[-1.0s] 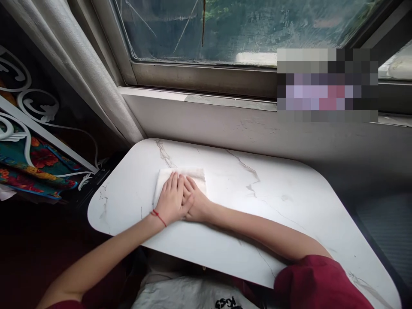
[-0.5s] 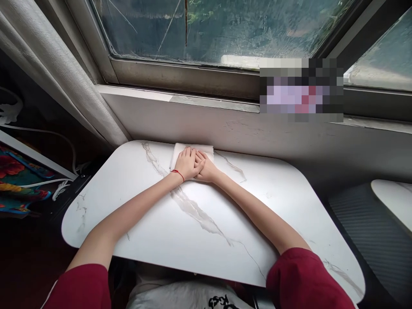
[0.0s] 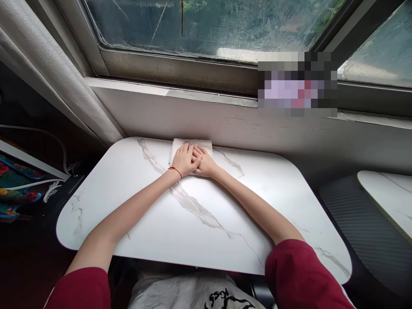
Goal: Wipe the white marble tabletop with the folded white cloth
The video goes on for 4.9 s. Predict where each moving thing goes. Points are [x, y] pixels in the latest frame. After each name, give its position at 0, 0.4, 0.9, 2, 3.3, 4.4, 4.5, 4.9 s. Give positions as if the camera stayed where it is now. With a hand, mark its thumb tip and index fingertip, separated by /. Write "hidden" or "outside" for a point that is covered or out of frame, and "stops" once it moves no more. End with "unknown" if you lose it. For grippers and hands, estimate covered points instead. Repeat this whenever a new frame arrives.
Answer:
folded white cloth: [191, 155] [192, 156] [191, 161] [231, 219] [231, 160] [236, 172] [242, 181] [269, 226]
left hand: [199, 157]/[194, 146] [199, 156]/[195, 147] [187, 149]/[190, 148] [230, 196]/[229, 199] [223, 148]/[227, 150] [231, 160]/[233, 156] [237, 168]/[238, 164] [264, 211]/[262, 200]
right hand: [189, 166]/[183, 157] [189, 165]/[184, 157] [187, 169]/[185, 156] [232, 232]/[222, 212] [228, 164]/[224, 153] [234, 176]/[231, 163] [239, 186]/[235, 171] [267, 234]/[262, 210]

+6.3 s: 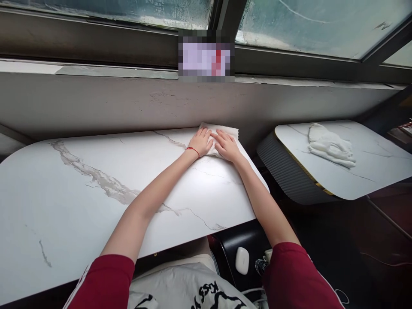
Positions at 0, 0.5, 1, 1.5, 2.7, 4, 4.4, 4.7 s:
folded white cloth: [218, 142] [222, 150] [239, 187] [234, 181] [194, 142] [172, 167] [161, 154] [153, 147]
left hand: [211, 140]/[210, 131] [216, 150]/[214, 139] [235, 188]/[231, 170] [231, 183]/[228, 167] [189, 145]/[185, 138] [165, 171]/[161, 155] [155, 159]/[151, 145] [144, 150]/[144, 140]
right hand: [216, 144]/[210, 134] [220, 154]/[215, 142] [239, 194]/[232, 177] [234, 188]/[227, 173] [195, 145]/[188, 138] [165, 171]/[162, 156] [155, 158]/[152, 146] [146, 148]/[144, 138]

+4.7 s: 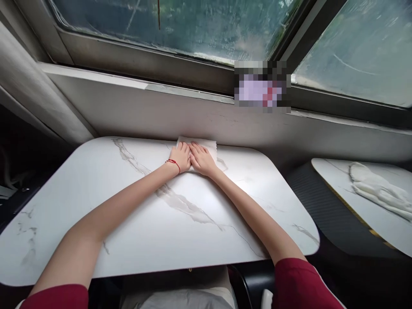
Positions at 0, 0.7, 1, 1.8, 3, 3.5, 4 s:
folded white cloth: [196, 154] [196, 154] [197, 155] [160, 216] [134, 162] [111, 153] [111, 157]
left hand: [190, 156]/[188, 147] [189, 156]/[188, 147] [186, 157]/[186, 148] [146, 231]/[144, 205] [121, 166]/[121, 157] [99, 159]/[97, 149] [97, 165]/[97, 153]
right hand: [190, 155]/[188, 146] [190, 153]/[186, 146] [189, 155]/[186, 147] [145, 233]/[141, 206] [124, 166]/[123, 155] [104, 156]/[100, 149] [100, 162]/[100, 153]

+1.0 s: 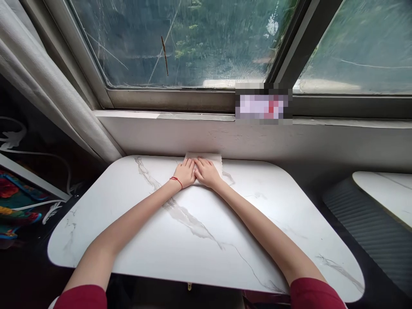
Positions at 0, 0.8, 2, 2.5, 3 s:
folded white cloth: [203, 169] [161, 225] [148, 175] [132, 168] [132, 171]
left hand: [193, 171]/[193, 163] [148, 236]/[148, 213] [137, 178]/[139, 171] [123, 173]/[123, 165] [121, 177]/[123, 168]
right hand: [194, 169]/[193, 162] [147, 238]/[147, 213] [140, 178]/[140, 170] [127, 171]/[125, 165] [124, 175]/[124, 168]

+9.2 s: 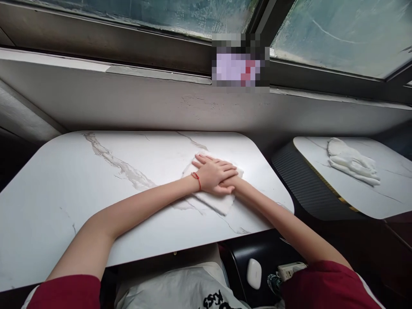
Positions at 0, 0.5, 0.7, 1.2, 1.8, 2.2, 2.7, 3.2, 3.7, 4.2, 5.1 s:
folded white cloth: [213, 183] [202, 151] [205, 150] [205, 150] [221, 189] [236, 199] [237, 173] [233, 152] [238, 151] [237, 151] [258, 179]
left hand: [232, 194]/[240, 179] [211, 137]/[212, 138] [205, 129]/[208, 133] [198, 131]/[202, 130] [226, 189]/[216, 164] [244, 200]/[234, 173] [244, 169]/[236, 152] [236, 143]/[229, 135] [237, 141]/[233, 135] [237, 144]/[232, 136] [265, 177]/[256, 160]

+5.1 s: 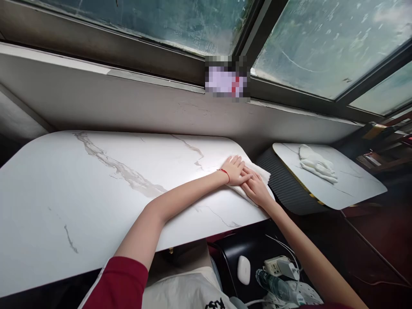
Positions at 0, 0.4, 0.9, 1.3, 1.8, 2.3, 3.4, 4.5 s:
folded white cloth: [246, 179] [256, 196] [238, 172] [225, 153] [223, 151] [223, 165] [186, 156] [182, 153]
left hand: [252, 176]/[243, 162] [263, 195]/[254, 176] [242, 167]/[235, 155] [219, 150]/[217, 143] [216, 148]/[215, 141] [215, 161]/[215, 157] [177, 152]/[179, 147] [171, 149]/[176, 139]
right hand: [241, 181]/[235, 167] [251, 199]/[246, 182] [235, 173]/[228, 162] [220, 153]/[216, 146] [218, 150]/[215, 143] [216, 167]/[213, 157] [177, 159]/[176, 147] [173, 155]/[173, 146]

